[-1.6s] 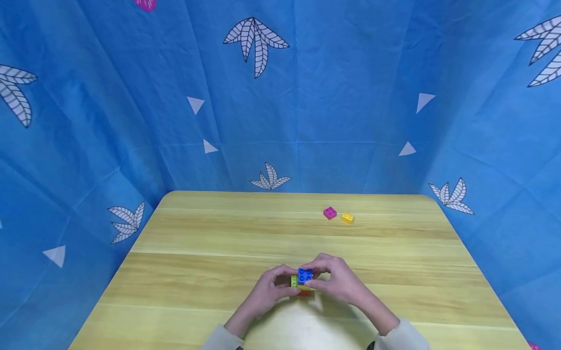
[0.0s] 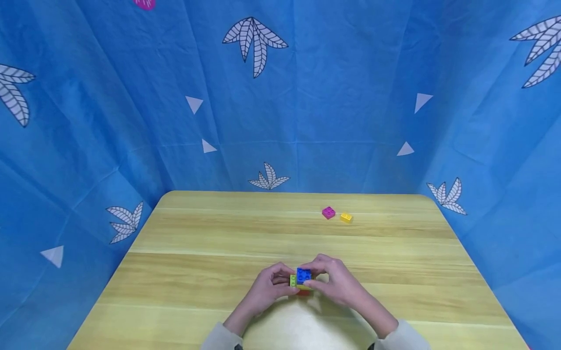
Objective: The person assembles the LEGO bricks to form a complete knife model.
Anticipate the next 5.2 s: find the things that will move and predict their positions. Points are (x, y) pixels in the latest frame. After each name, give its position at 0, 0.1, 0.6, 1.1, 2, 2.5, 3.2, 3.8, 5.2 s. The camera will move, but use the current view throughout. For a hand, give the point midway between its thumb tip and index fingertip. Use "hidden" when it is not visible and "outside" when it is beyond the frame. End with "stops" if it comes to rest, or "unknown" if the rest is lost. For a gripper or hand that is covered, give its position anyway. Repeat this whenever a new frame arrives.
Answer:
pink LEGO brick: (328, 212) (328, 212) (328, 212) (328, 212) (328, 212) (327, 210) (328, 213) (319, 217) (307, 265)
right hand: (303, 275) (302, 275) (302, 275) (303, 274) (330, 216) (328, 210) (328, 212) (321, 217) (309, 265)

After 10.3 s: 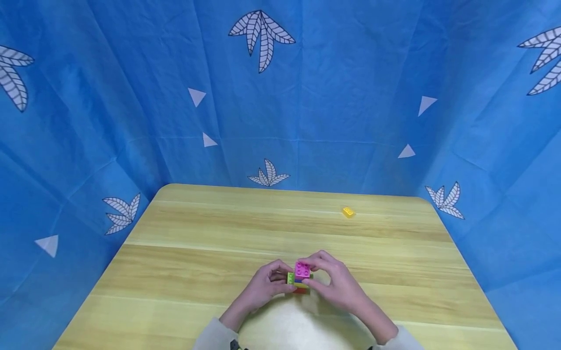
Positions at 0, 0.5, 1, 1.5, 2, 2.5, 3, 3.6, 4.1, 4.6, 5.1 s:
yellow sloped LEGO brick: (349, 211) (349, 211) (349, 211) (344, 212) (339, 215) (323, 221) (317, 228) (307, 235) (305, 247) (305, 259) (304, 265)
right hand: (302, 270) (330, 229) (349, 210) (344, 212) (339, 214) (324, 222) (317, 229) (309, 236) (307, 248) (308, 258) (304, 266)

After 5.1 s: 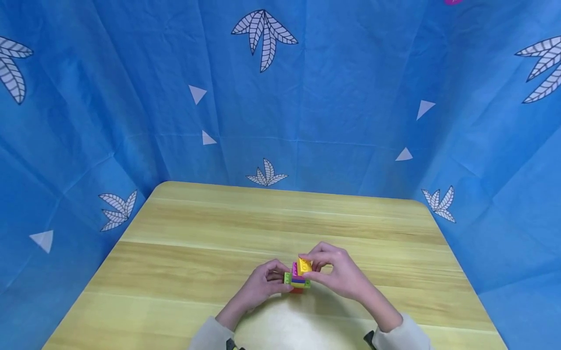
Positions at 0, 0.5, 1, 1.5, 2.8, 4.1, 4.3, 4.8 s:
right hand: (303, 266) (300, 267) (296, 265) (297, 266) (296, 266) (304, 267) (307, 271) (305, 279)

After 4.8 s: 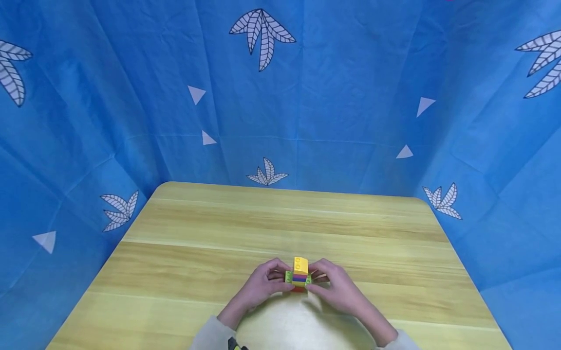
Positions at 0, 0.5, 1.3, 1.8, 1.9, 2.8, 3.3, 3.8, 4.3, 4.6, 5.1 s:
red, green and yellow LEGO assembly: (299, 285) (299, 284) (299, 278) (300, 270) (300, 268) (299, 252) (299, 243) stops
blue LEGO brick: (300, 280) (300, 280) (301, 267) (301, 254) (301, 252) (300, 234) (300, 227) stops
pink LEGO brick: (300, 276) (300, 276) (301, 261) (301, 247) (301, 245) (301, 227) (300, 220) stops
yellow sloped LEGO brick: (301, 265) (301, 265) (302, 250) (301, 238) (301, 236) (301, 221) (301, 213) stops
left hand: (295, 277) (295, 277) (297, 270) (298, 257) (298, 254) (298, 240) (298, 232) (298, 229) stops
right hand: (306, 278) (304, 277) (306, 270) (304, 263) (303, 262) (304, 245) (303, 237) stops

